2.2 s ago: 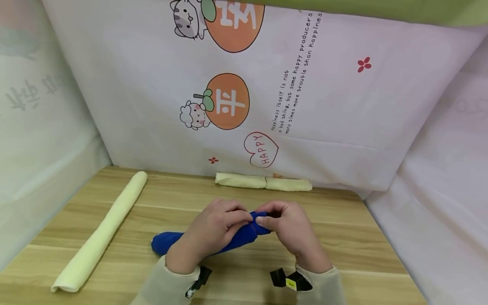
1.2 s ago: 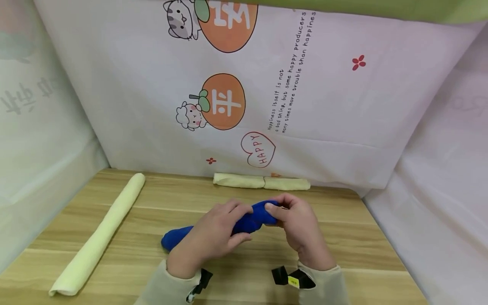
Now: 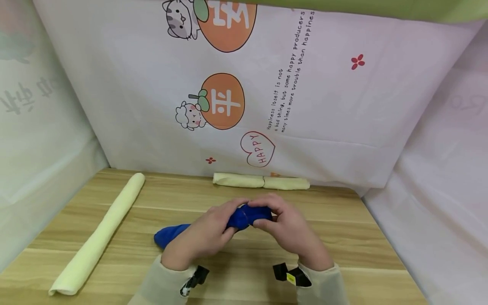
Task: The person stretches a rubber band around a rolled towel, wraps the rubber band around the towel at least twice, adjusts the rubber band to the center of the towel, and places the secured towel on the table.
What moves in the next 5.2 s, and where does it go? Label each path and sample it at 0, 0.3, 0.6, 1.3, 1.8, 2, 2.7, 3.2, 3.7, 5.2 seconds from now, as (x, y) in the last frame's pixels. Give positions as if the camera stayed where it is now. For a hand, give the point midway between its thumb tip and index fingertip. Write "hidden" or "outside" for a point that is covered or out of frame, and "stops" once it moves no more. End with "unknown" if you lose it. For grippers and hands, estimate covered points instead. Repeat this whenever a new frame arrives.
blue rolled towel: (235, 220) (234, 223) (239, 232) (235, 238) (239, 220) (238, 218) (240, 222) (239, 223) (241, 232) (240, 217)
thin rubber band: (246, 217) (250, 220) (251, 224) (246, 226) (243, 215) (240, 215) (256, 218) (253, 219) (247, 223) (250, 217)
left hand: (249, 214) (250, 216) (253, 217) (247, 227) (255, 215) (253, 214) (256, 218) (254, 221) (243, 235) (252, 214)
right hand: (256, 214) (262, 215) (261, 214) (262, 209) (263, 204) (256, 213) (267, 205) (267, 210) (259, 213) (262, 206)

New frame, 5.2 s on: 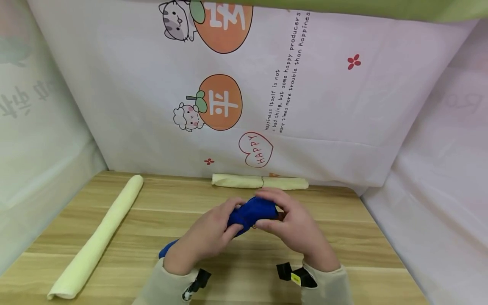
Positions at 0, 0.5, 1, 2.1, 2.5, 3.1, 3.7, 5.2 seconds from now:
blue rolled towel: (238, 218) (237, 220) (243, 232) (237, 219) (238, 220) (238, 222) (245, 226) (237, 231)
thin rubber band: (248, 218) (250, 219) (251, 222) (247, 219) (248, 220) (250, 223) (244, 232) (246, 220)
left hand: (251, 215) (252, 217) (253, 223) (249, 218) (252, 218) (252, 221) (245, 234) (248, 217)

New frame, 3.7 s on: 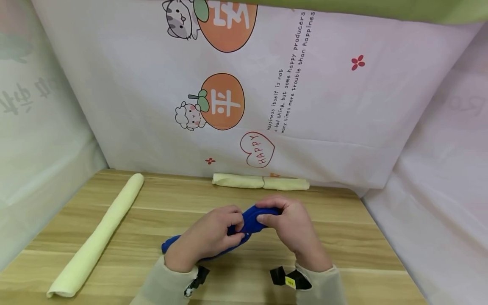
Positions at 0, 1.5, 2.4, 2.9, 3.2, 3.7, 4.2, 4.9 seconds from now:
blue rolled towel: (247, 226) (239, 231) (239, 225) (235, 220) (236, 222) (240, 220) (246, 228) (235, 219)
thin rubber band: (246, 232) (248, 220) (245, 223) (241, 220) (243, 221) (248, 220) (243, 225) (240, 218)
left hand: (247, 235) (250, 217) (250, 227) (245, 219) (245, 218) (252, 220) (245, 233) (249, 219)
right hand: (261, 211) (269, 209) (268, 204) (260, 208) (267, 209) (270, 206) (268, 206) (268, 199)

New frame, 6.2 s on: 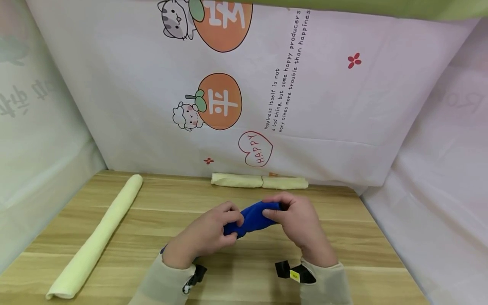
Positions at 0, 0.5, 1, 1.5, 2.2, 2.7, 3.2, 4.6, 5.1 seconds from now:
blue rolled towel: (239, 230) (236, 224) (232, 220) (235, 220) (238, 230) (236, 229) (233, 217) (244, 232) (237, 224)
thin rubber band: (243, 226) (246, 220) (235, 221) (238, 217) (243, 225) (240, 225) (231, 217) (242, 226) (242, 223)
left hand: (243, 232) (249, 222) (240, 217) (242, 212) (244, 222) (239, 226) (240, 216) (241, 233) (247, 221)
right hand: (267, 207) (276, 200) (264, 208) (268, 204) (270, 204) (276, 199) (265, 200) (272, 200) (271, 198)

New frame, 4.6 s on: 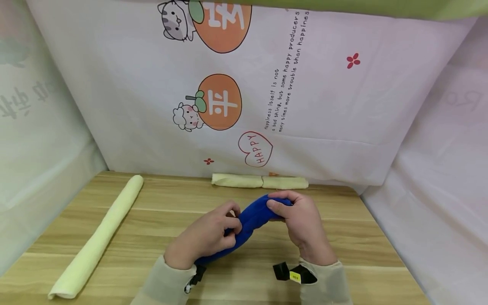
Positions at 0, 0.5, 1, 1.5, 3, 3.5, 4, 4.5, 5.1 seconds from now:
blue rolled towel: (244, 231) (237, 223) (236, 222) (244, 225) (242, 220) (234, 220) (240, 222) (243, 222) (235, 216)
thin rubber band: (242, 225) (242, 223) (240, 222) (248, 225) (244, 219) (232, 219) (245, 219) (239, 222) (236, 217)
left hand: (241, 233) (247, 221) (246, 219) (251, 223) (252, 220) (242, 217) (249, 223) (239, 231) (244, 213)
right hand: (272, 200) (271, 198) (273, 203) (278, 199) (280, 194) (274, 200) (281, 197) (284, 196) (280, 192)

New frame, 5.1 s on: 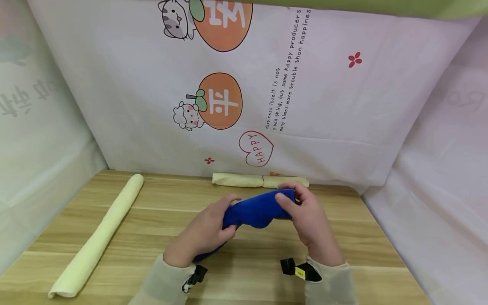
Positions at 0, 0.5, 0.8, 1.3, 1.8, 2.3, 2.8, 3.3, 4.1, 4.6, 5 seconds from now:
blue rolled towel: (235, 216) (239, 221) (240, 223) (243, 223) (237, 218) (243, 225) (245, 224) (238, 220) (244, 226) (240, 223) (238, 219)
thin rubber band: (236, 217) (241, 219) (243, 221) (246, 223) (236, 217) (247, 224) (243, 226) (240, 220) (246, 226) (244, 223) (235, 220)
left hand: (245, 213) (245, 216) (247, 222) (244, 224) (244, 214) (249, 223) (239, 233) (247, 219) (245, 229) (247, 226) (245, 218)

